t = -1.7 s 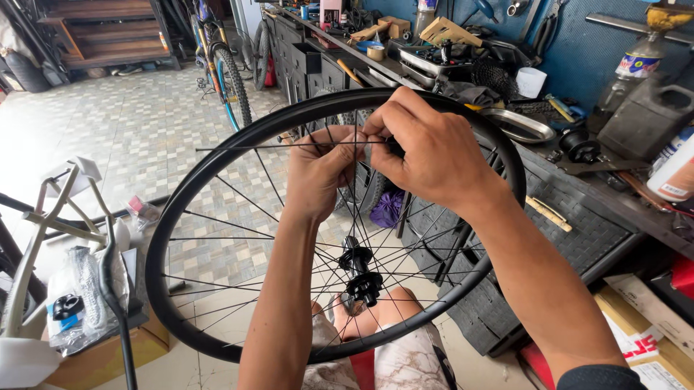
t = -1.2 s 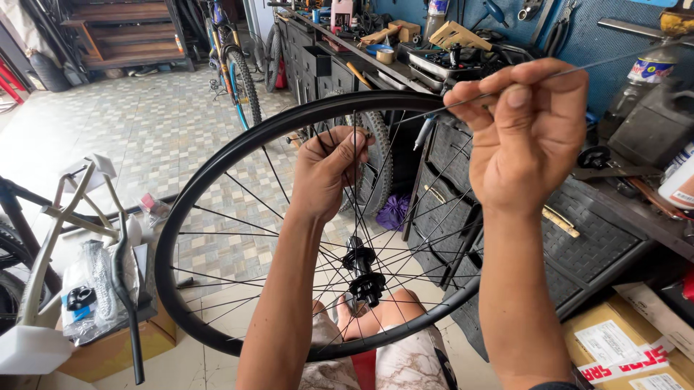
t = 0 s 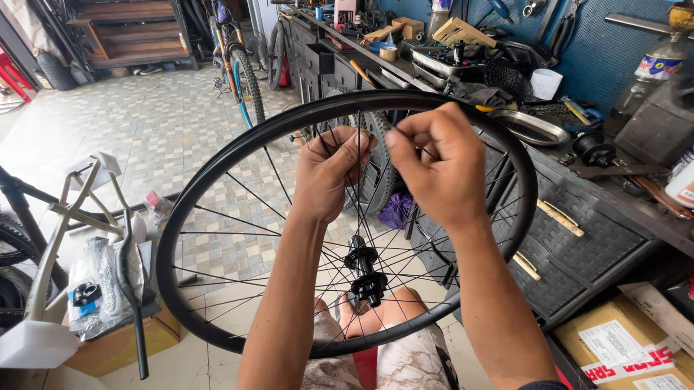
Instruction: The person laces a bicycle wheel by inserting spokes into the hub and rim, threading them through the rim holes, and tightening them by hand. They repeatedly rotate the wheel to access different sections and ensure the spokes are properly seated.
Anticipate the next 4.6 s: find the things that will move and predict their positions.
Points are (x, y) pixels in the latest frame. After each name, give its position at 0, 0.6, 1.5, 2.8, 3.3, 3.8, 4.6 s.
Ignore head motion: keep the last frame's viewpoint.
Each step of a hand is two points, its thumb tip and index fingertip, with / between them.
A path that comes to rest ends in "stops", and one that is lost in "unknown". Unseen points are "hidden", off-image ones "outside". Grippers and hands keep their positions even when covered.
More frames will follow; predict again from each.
loose thin black spoke: hidden (530, 135) (506, 86) (363, 50) (353, 47) (361, 48) (349, 121)
left hand: (360, 136)/(366, 144) (358, 136)/(364, 138) (353, 137)/(358, 136) (357, 133)/(361, 126) (363, 111)/(353, 113) (367, 102)/(358, 110) (358, 99)/(355, 105)
right hand: (395, 135)/(406, 141) (561, 112)/(543, 89) (459, 92)/(467, 76) outside/(357, 4) (333, 16)/(341, 9) outside (349, 183)/(367, 167)

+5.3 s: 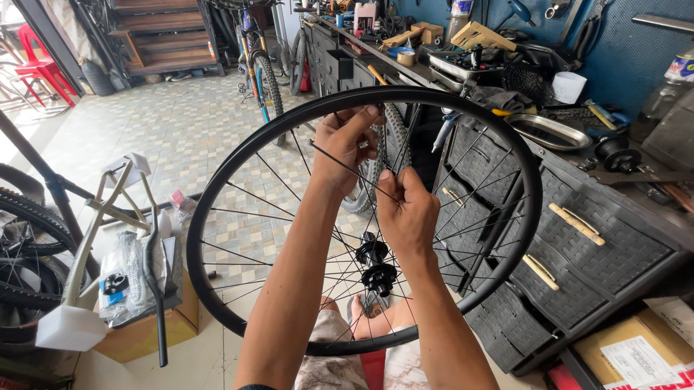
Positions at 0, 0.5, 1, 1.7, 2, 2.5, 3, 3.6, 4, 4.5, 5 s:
loose thin black spoke: (361, 177) (360, 175) (356, 172) (349, 168) (346, 164) (343, 160) (339, 157) (338, 152) (337, 154) (336, 153) (345, 150)
left hand: (374, 110)/(373, 112) (377, 133)/(368, 119) (373, 117)/(375, 119) (375, 113)/(382, 115) (381, 115)/(381, 117) (376, 116)/(393, 114) (388, 114)/(384, 116) (384, 110)/(384, 112) stops
right hand: (383, 173)/(396, 198) (386, 174)/(395, 196) (387, 177)/(394, 197) (381, 181)/(393, 201) (384, 178)/(391, 197) (383, 173)/(390, 189) (383, 172)/(392, 190) (383, 170)/(390, 185) (383, 171)/(392, 189) (381, 170)/(391, 188) (380, 169)/(387, 181)

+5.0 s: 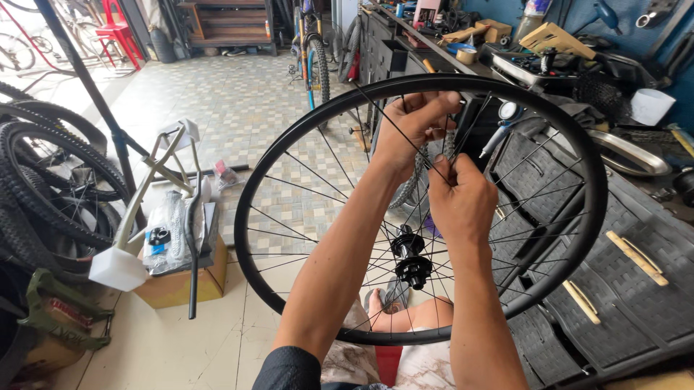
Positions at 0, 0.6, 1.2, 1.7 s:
black spoked bicycle wheel: (419, 214) (417, 215) (413, 214) (396, 212)
left hand: (450, 100)/(450, 104) (445, 100)/(449, 105) (432, 111)/(424, 92) (548, 118)/(476, 81)
right hand: (437, 159)/(442, 173) (434, 157)/(441, 177) (439, 160)/(441, 182) (451, 198)/(446, 187)

